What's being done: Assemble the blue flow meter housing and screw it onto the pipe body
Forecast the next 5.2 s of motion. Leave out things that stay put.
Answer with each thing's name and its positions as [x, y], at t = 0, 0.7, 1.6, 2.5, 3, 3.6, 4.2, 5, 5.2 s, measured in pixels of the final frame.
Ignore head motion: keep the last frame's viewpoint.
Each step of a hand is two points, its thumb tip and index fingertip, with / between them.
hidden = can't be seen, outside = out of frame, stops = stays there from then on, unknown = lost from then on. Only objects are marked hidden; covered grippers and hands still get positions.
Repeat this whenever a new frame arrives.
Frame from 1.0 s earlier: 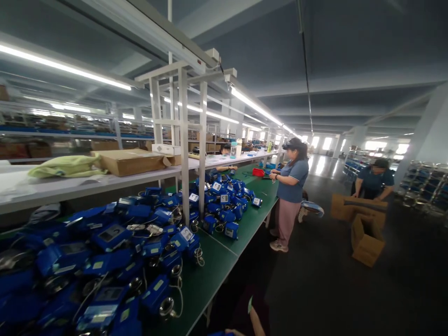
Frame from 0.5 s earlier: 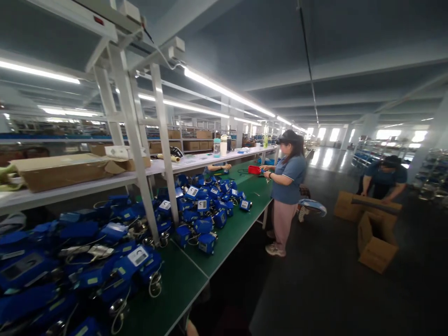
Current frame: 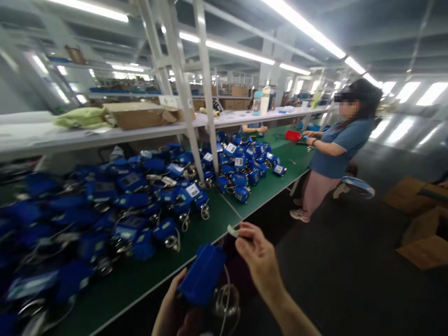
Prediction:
blue flow meter: [204, 275] [185, 288] [183, 294] [225, 277] [218, 274] [193, 272] [193, 273] [197, 273] [196, 274]
small green label sticker: [232, 231] [186, 288] [191, 289] [225, 237] [231, 230] [203, 276] [200, 276] [204, 275] [205, 276]
left hand: [187, 270]/[204, 280] [165, 280]/[166, 328] [170, 283]/[185, 321] [224, 313]/[208, 274] [202, 287]/[205, 268] [169, 270]/[192, 289] [171, 271]/[195, 290] [175, 271]/[199, 289] [176, 271]/[200, 290]
right hand: [237, 244]/[237, 240] [188, 275]/[197, 280] [194, 276]/[199, 281] [235, 249]/[233, 237] [228, 251]/[238, 232] [205, 265]/[212, 269] [201, 267]/[207, 270] [203, 266]/[211, 268] [205, 266]/[212, 268]

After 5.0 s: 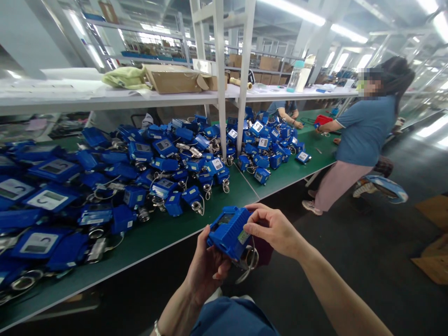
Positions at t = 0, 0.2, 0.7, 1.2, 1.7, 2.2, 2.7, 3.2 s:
blue flow meter: [230, 233] [230, 234] [229, 233] [230, 234] [231, 239] [224, 233] [228, 224] [239, 226]
small green label sticker: [244, 236] [243, 236] [241, 235] [239, 237] [239, 242] [232, 235] hidden hidden
left hand: [211, 228]/[234, 246] [212, 228]/[234, 247] [211, 228]/[233, 248] [211, 230]/[232, 252] [212, 234]/[234, 255] [209, 229]/[227, 248] [216, 220]/[231, 229] [231, 229]/[237, 227]
right hand: [244, 228]/[249, 231] [245, 229]/[249, 231] [245, 228]/[246, 230] [244, 229]/[249, 217] [238, 231]/[247, 219] [237, 225]/[240, 216] [254, 227]/[248, 225] [262, 237]/[252, 236]

